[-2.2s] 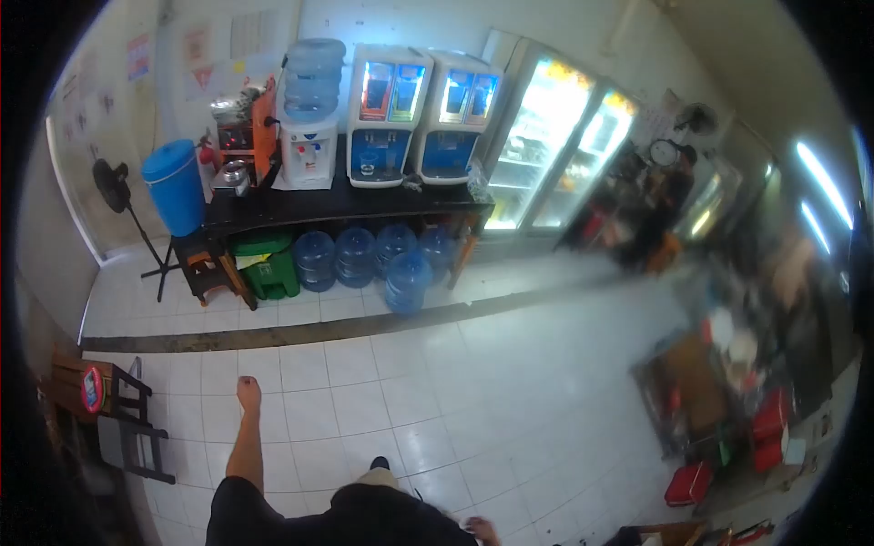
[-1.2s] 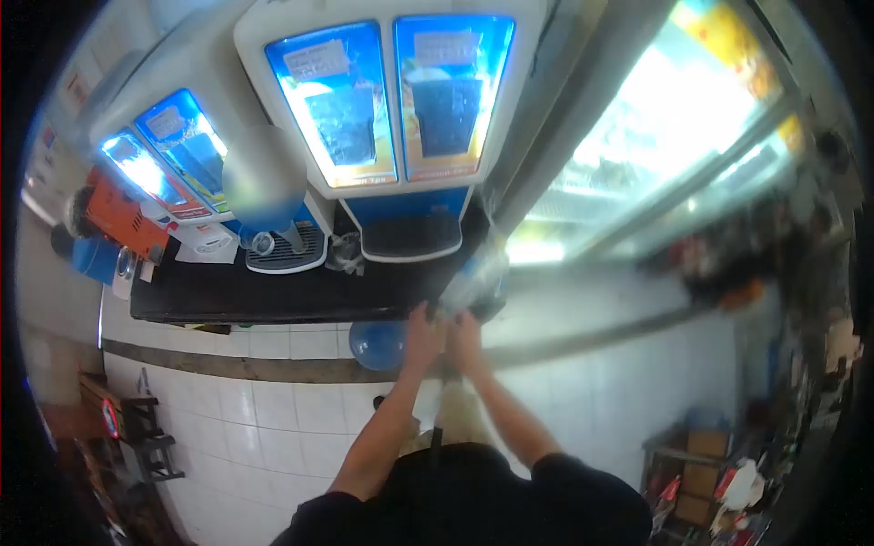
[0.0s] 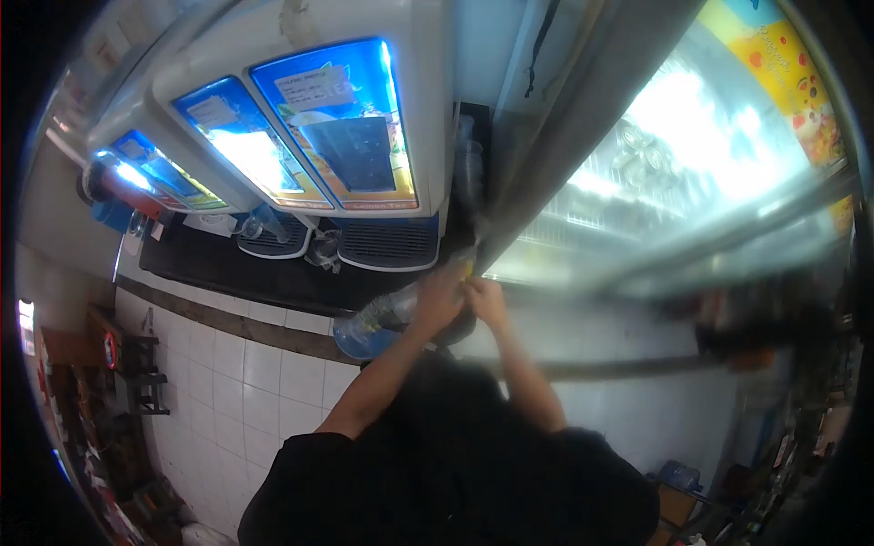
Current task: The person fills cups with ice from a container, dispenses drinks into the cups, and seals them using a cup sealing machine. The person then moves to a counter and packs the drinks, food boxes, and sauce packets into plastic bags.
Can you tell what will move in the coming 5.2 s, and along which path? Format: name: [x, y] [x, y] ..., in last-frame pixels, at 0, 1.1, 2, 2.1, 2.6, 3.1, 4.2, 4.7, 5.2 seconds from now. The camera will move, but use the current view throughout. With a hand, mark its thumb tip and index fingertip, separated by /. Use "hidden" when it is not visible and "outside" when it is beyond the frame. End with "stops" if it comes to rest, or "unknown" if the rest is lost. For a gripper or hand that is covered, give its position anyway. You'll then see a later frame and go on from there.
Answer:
round blue bucket lid: [103, 199] [103, 199] [103, 199] [103, 199] [103, 199] [103, 199] [104, 186] [127, 123] [183, 127]
clear plastic cup: hidden [223, 437] [107, 351] [103, 342] [85, 287] [77, 248] hidden hidden [79, 191]
clear plastic cup: hidden [224, 438] [107, 352] [102, 343] [85, 288] [76, 249] hidden hidden [72, 191]
left hand: [463, 296]/[459, 265] [225, 449]/[229, 426] [106, 352]/[113, 348] [102, 345]/[108, 340] [83, 295]/[92, 287] [74, 256]/[84, 252] [75, 203]/[85, 204] [78, 194]/[90, 190] [71, 196]/[79, 185]
right hand: [468, 286]/[468, 276] [225, 424]/[218, 421] [106, 343]/[105, 340] [102, 336]/[101, 333] [85, 280]/[84, 279] [78, 238]/[77, 238] [104, 185]/[106, 177] [131, 117]/[134, 110] [174, 130]/[181, 124]

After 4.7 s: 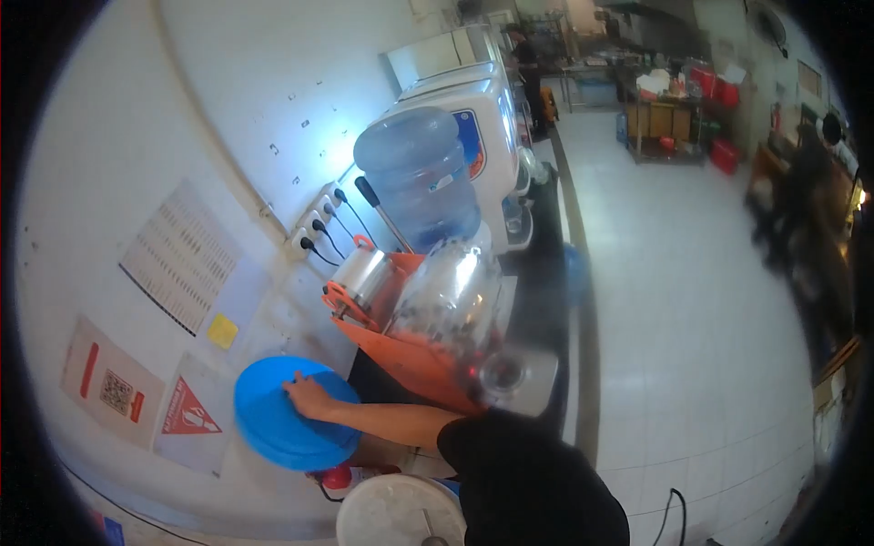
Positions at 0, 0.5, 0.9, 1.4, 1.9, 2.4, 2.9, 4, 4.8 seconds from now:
round blue bucket lid: [296, 412] [360, 364] stops
metal ice scoop: [433, 538] [433, 538] [433, 538] [382, 538] [429, 542] outside [365, 536] [433, 540] outside
left hand: [420, 521]/[425, 467] outside outside outside outside outside outside outside outside
right hand: [293, 399]/[285, 387] [349, 392]/[348, 376] [403, 529]/[405, 526] [391, 540]/[396, 537] [429, 538]/[432, 535] outside [366, 525]/[379, 515] [431, 539]/[435, 533] outside/[355, 539]

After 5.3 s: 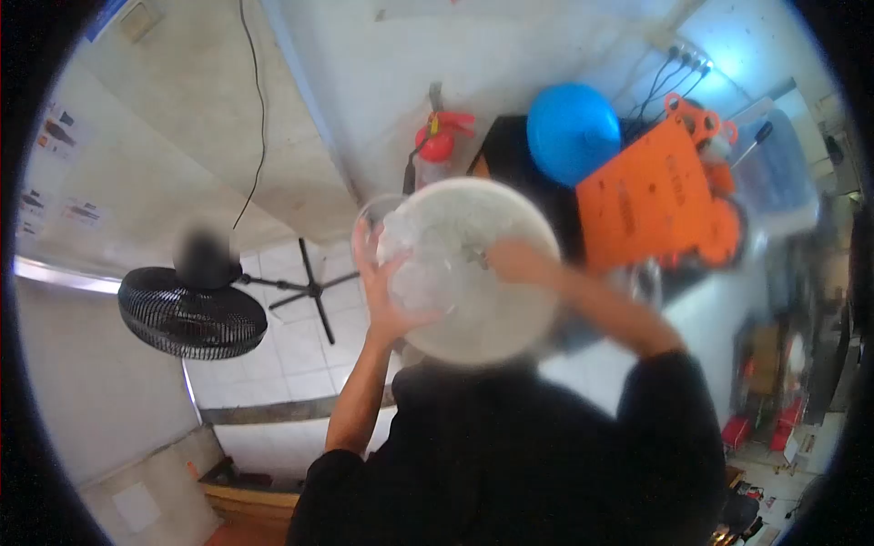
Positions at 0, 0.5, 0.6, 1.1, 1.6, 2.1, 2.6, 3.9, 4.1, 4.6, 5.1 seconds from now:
metal ice scoop: [472, 254] [466, 292] [463, 302] [507, 256] [527, 232] [473, 293] [478, 284] [465, 302] [479, 281] [514, 261] [504, 299]
clear plastic cup: [388, 229] [399, 228] [401, 228] [388, 220] [428, 227] [425, 242] [399, 249] [398, 241] [397, 246] [451, 273] [454, 296]
clear plastic cup: [422, 283] [431, 284] [434, 285] [417, 274] [445, 275] [444, 307] [413, 310] [422, 301] [412, 310] [449, 338] [455, 360]
left hand: [447, 303]/[415, 251] [452, 306]/[424, 250] [452, 308]/[422, 252] [434, 298]/[413, 242] [453, 305]/[443, 244] [459, 330]/[439, 273] [425, 334]/[415, 277] [441, 321]/[416, 268] [428, 332]/[412, 275] [445, 366]/[451, 306] [462, 386]/[461, 323]
right hand: [502, 260]/[500, 259] [476, 287]/[478, 280] [477, 295]/[476, 289] [554, 264]/[551, 266] [574, 240]/[578, 238] [485, 296]/[483, 295] [519, 278]/[519, 283] [478, 298]/[480, 302] [517, 280]/[519, 282] [559, 255]/[557, 257] [546, 234]/[548, 222]

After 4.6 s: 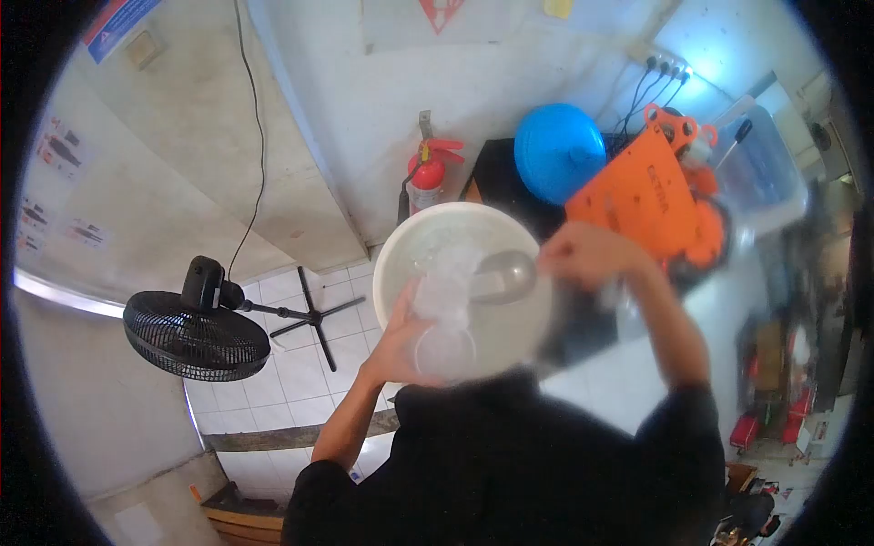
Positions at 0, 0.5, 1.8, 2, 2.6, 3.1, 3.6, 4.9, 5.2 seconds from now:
round blue bucket lid: [560, 153] [560, 153] [483, 277] [482, 291] [584, 306] stops
metal ice scoop: [503, 277] [495, 313] hidden hidden hidden hidden hidden hidden hidden
clear plastic cup: [444, 292] [444, 315] [400, 443] [469, 423] [715, 353] [685, 272] stops
clear plastic cup: [445, 354] [451, 373] [462, 515] [525, 497] [718, 393] [741, 286] [737, 316] [743, 327] [732, 338]
left hand: [443, 380]/[446, 323] [459, 397]/[455, 338] [499, 476]/[446, 450] [544, 482]/[492, 458] [724, 396]/[713, 365] [746, 294]/[736, 276] [748, 313]/[730, 310] [747, 327]/[740, 320] [735, 334]/[727, 335]
right hand: [544, 269]/[543, 271] [534, 251]/[535, 240] [503, 271]/[499, 219] [460, 304]/[460, 254] [759, 370]/[764, 323] [700, 279]/[706, 255] [712, 244]/[717, 228] [727, 248]/[727, 235] [739, 233]/[739, 226]

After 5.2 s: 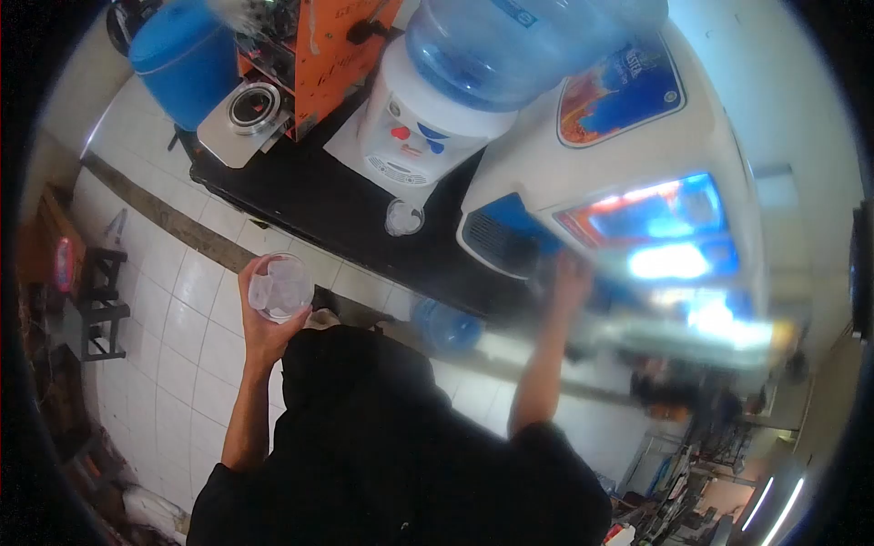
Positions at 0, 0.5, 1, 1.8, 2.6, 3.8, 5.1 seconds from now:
clear plastic cup: [281, 289] [334, 310] [319, 300] [304, 298] [299, 304] [336, 300] [510, 256]
left hand: [311, 309]/[265, 257] [351, 319]/[307, 285] [336, 321]/[300, 276] [321, 314]/[284, 272] [317, 323]/[281, 284] [351, 319]/[320, 272] [507, 275]/[509, 225]

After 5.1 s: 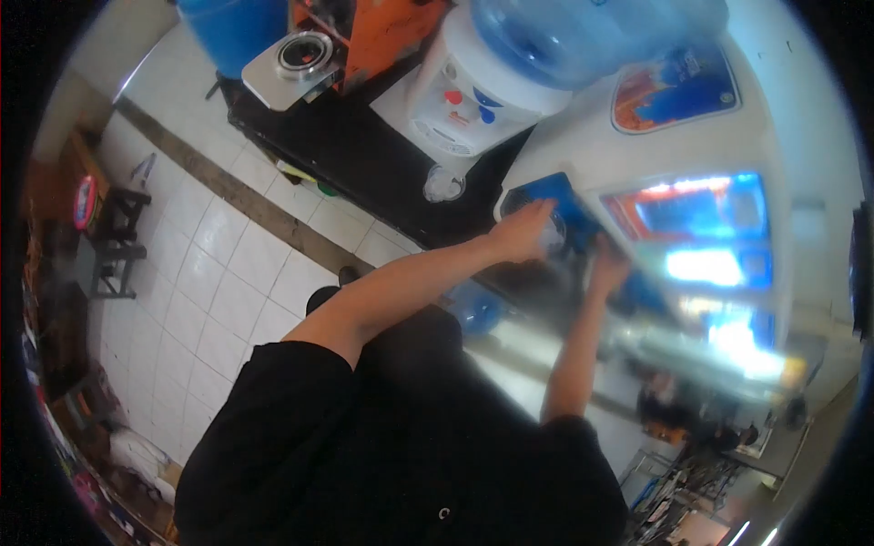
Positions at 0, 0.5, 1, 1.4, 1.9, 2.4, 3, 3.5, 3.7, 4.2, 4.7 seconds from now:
clear plastic cup: [549, 235] [535, 245] [524, 237] [530, 238] [508, 232] [481, 225] [540, 228] [553, 225] [550, 226] [560, 227] [563, 217]
small clear measuring cup: [589, 269] [559, 252] [547, 242] [546, 245] [576, 267] [579, 268] [573, 265] [571, 238] [568, 235] [570, 265] hidden
left hand: [543, 254]/[552, 203] [532, 262]/[550, 207] [512, 263]/[532, 207] [516, 264]/[540, 213] [503, 257]/[524, 202] [479, 250]/[492, 192] [537, 248]/[546, 204] [549, 243]/[558, 197] [549, 240]/[554, 195] [552, 235]/[556, 201] [513, 234]/[521, 192]
right hand: [600, 238]/[615, 238] [557, 267]/[579, 247] [549, 261]/[557, 232] [546, 261]/[552, 236] [601, 235]/[612, 235] [598, 232]/[613, 232] [578, 249]/[596, 244] [569, 248]/[582, 225] [568, 245]/[577, 220] [562, 321]/[570, 316] [548, 326]/[555, 321]

